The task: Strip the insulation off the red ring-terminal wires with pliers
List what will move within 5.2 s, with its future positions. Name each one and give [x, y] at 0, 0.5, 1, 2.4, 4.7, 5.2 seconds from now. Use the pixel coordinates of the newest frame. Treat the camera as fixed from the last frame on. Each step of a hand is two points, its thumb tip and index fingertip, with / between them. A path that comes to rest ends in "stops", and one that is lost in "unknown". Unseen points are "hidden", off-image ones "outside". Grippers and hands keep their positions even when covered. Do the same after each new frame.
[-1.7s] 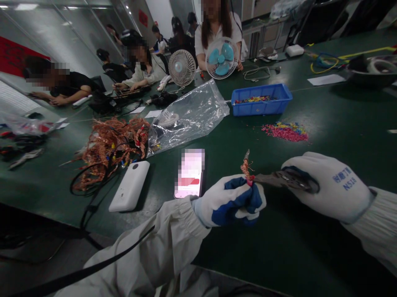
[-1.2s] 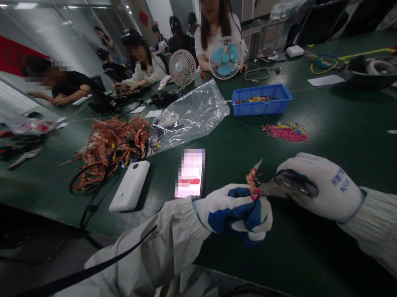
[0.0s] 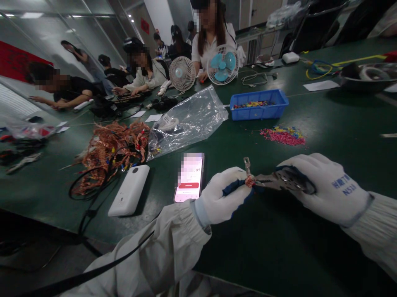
wire stripping pliers: [283, 180] [283, 180] [286, 182] [322, 217] hidden hidden
red ring-terminal copper wire: [249, 179] [249, 180] [249, 183] [281, 264] [264, 206] [243, 165]
left hand: [254, 185]/[255, 191] [250, 182]/[256, 179] [249, 186]/[256, 181] [279, 227]/[260, 212] [260, 205]/[260, 183] [249, 181]/[255, 183]
right hand: [288, 181]/[280, 172] [288, 181]/[280, 171] [289, 183]/[282, 177] [313, 222]/[309, 215] unknown

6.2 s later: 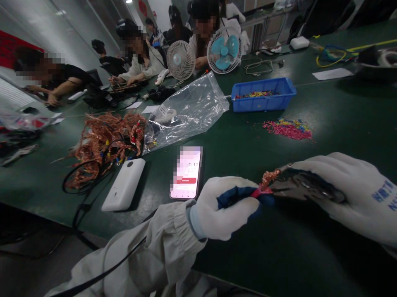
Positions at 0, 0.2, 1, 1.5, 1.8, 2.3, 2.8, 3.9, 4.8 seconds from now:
left hand: [263, 202]/[267, 205] [264, 202]/[268, 207] [265, 202]/[267, 204] [264, 204]/[267, 206] [263, 204]/[266, 211] [265, 204]/[268, 209] [255, 192]/[261, 189] [251, 187]/[259, 178] [254, 188]/[260, 177]

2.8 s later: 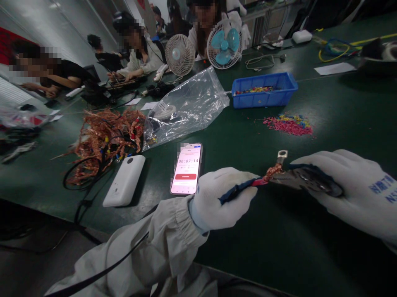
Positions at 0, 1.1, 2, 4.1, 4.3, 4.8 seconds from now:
wire stripping pliers: [305, 179] [307, 177] [304, 178] hidden [306, 187] [298, 171]
red ring-terminal copper wire: [270, 173] [270, 173] [270, 173] [272, 179] [272, 184] [259, 160]
left hand: [255, 187]/[261, 184] [251, 183]/[260, 174] [254, 184]/[261, 173] [273, 197]/[268, 214] [272, 199]/[268, 215] [250, 172]/[249, 167]

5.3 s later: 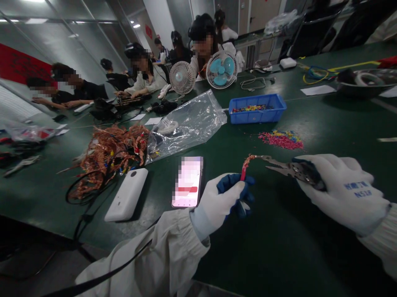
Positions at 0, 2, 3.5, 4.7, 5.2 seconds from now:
wire stripping pliers: [298, 172] hidden [281, 183] [276, 178] [276, 178]
red ring-terminal copper wire: [246, 164] [267, 200] [250, 181] [246, 179] [245, 177]
left hand: [248, 179]/[250, 184] [267, 224]/[271, 220] [257, 199]/[255, 199] [255, 193]/[252, 194] [256, 190]/[253, 188]

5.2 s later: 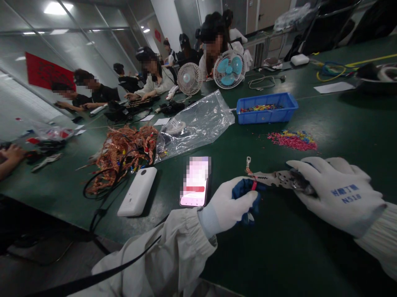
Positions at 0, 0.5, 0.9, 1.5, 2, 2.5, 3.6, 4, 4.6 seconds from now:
left hand: [266, 192]/[261, 189] [262, 193]/[260, 189] [263, 191]/[264, 190] [263, 194]/[261, 193] [263, 195]/[262, 192] [263, 196]/[265, 191] [262, 194]/[259, 189] [261, 193]/[259, 190] [256, 184]/[260, 186]
right hand: [294, 183]/[289, 165] [294, 183]/[291, 175] [295, 183]/[292, 173] stops

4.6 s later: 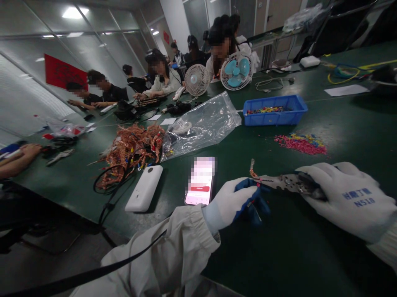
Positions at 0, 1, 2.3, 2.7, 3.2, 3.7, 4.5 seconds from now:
right hand: [302, 188]/[298, 175] [303, 188]/[298, 173] [303, 188]/[299, 169] [303, 188]/[298, 167] [302, 187]/[298, 166] [303, 188]/[298, 165] [302, 189]/[298, 170]

